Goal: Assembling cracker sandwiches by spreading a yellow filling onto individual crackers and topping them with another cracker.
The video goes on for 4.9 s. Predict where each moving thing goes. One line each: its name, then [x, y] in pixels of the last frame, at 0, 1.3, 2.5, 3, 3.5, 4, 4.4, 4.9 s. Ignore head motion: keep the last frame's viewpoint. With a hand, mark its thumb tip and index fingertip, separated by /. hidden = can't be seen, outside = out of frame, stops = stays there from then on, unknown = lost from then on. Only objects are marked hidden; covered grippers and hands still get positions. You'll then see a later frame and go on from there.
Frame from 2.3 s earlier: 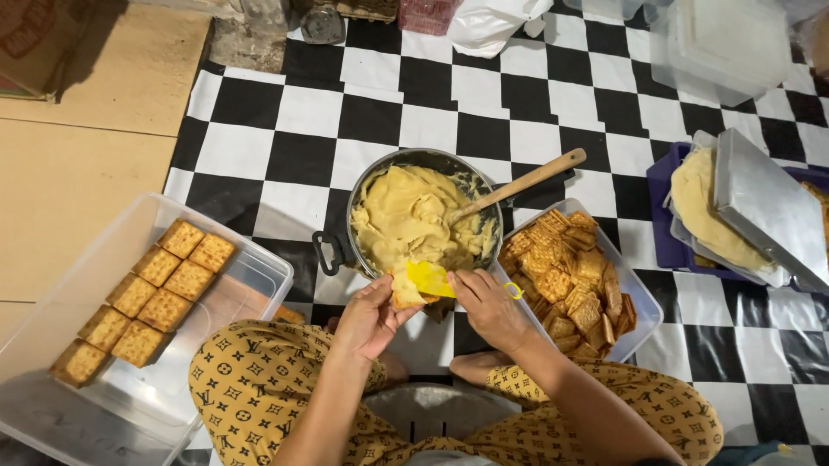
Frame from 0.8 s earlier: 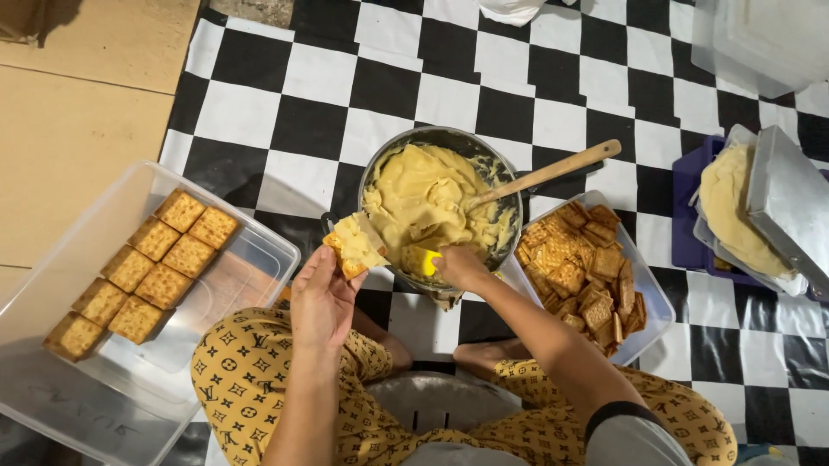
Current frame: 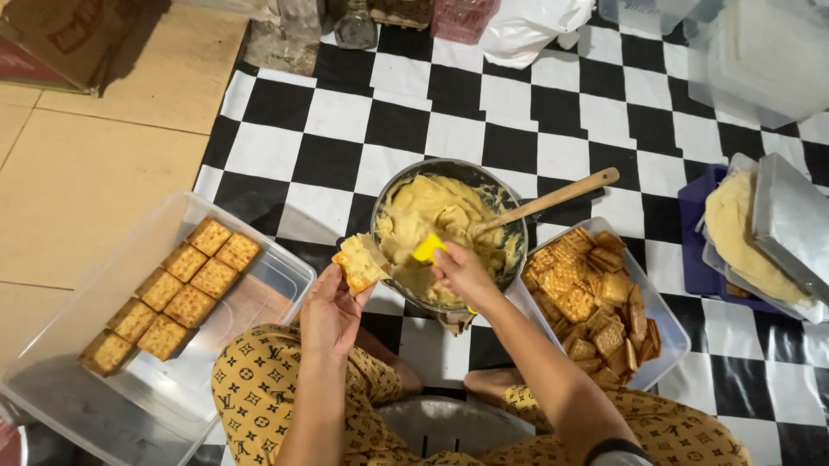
yellow plastic spatula: [434, 250] [472, 268] stops
square cracker with yellow filling: [361, 263] [389, 274] [422, 286] [430, 305] [437, 303] [438, 299] [438, 300] [423, 299]
square golden cracker: hidden hidden [492, 274] [430, 286] [440, 298] [441, 306] [442, 306] [426, 304]
left hand: [333, 268]/[344, 256] [364, 277]/[377, 258] [378, 261]/[414, 268] [437, 301]/[420, 278] [445, 313]/[425, 284] [441, 308]/[423, 289] [441, 308]/[425, 290] [438, 299]/[420, 285]
right hand: [437, 249]/[430, 257] [485, 280]/[473, 272] [502, 267]/[505, 261] [439, 292]/[451, 284] [435, 316]/[450, 275] [442, 315]/[455, 292] [438, 314]/[449, 295] [456, 283]/[454, 262]

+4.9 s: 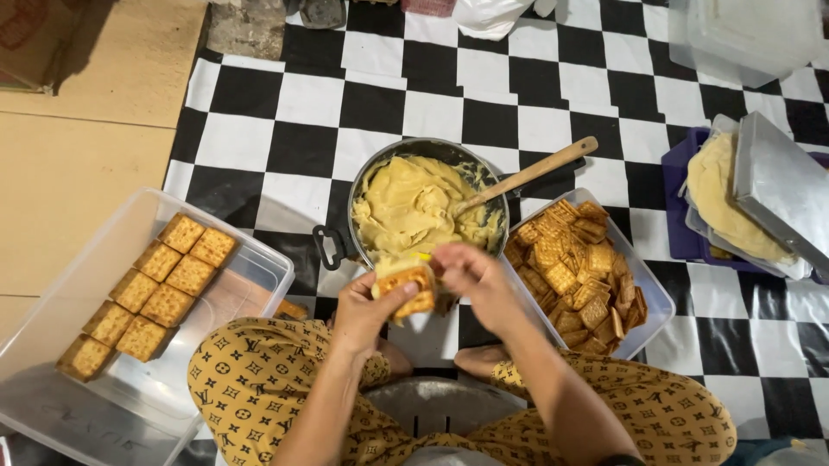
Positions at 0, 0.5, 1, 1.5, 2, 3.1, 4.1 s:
yellow plastic spatula: [425, 258] [428, 269] [451, 255] [442, 275] [451, 264] [447, 261] [467, 245]
square cracker with yellow filling: [404, 287] [389, 280] [393, 268] [399, 273] [405, 278] [396, 274] [404, 268]
square golden cracker: [408, 293] [393, 283] [386, 276] [393, 276] [400, 276] [399, 279] [409, 273]
left hand: [417, 287]/[402, 274] [407, 281]/[390, 278] [395, 286]/[382, 260] [399, 284]/[390, 258] [403, 285]/[397, 263] [410, 280]/[388, 254] [416, 276]/[402, 260]
right hand: [434, 270]/[434, 248] [446, 265]/[445, 266] [458, 269]/[457, 269] [436, 280]/[449, 289] [443, 273]/[460, 283] [434, 269]/[448, 280] [460, 253]/[473, 259]

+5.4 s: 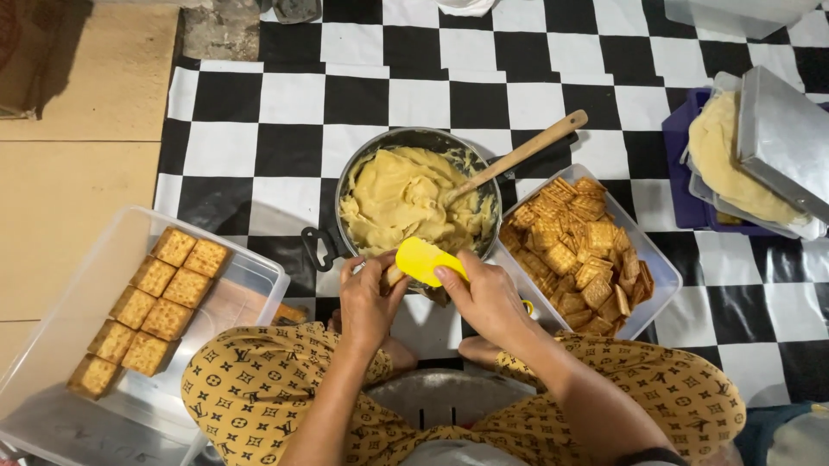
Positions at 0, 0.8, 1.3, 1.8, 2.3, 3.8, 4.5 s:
yellow plastic spatula: [437, 264] [471, 240] [505, 241] [446, 253] [436, 262] [451, 253] [504, 246]
right hand: [437, 271]/[459, 281] [473, 245]/[487, 253] [504, 246]/[521, 252] [445, 259]/[464, 267] [438, 267]/[460, 278] [451, 260]/[470, 270] [505, 249]/[523, 257]

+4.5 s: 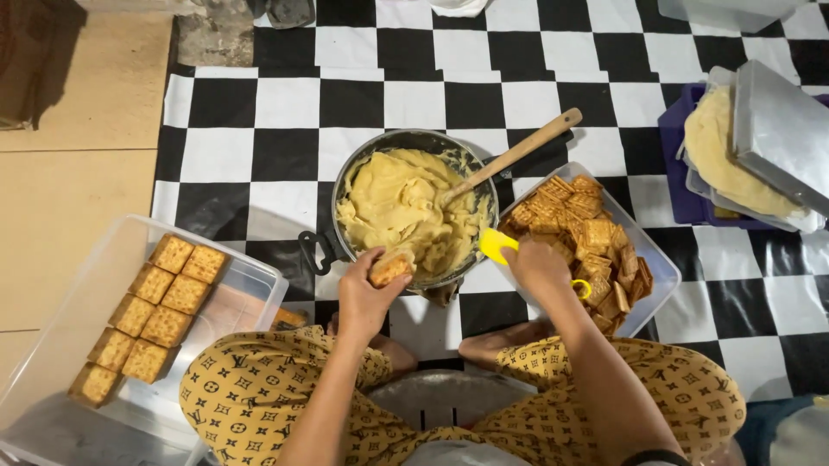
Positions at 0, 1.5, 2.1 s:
yellow plastic spatula: [501, 247] [477, 245] [445, 254]
square golden cracker: [391, 272] [410, 263] [410, 265]
left hand: [413, 278]/[385, 251] [414, 264]/[401, 249] [417, 270]/[409, 242]
right hand: [502, 250]/[521, 257] [477, 248]/[492, 255] [451, 260]/[471, 264]

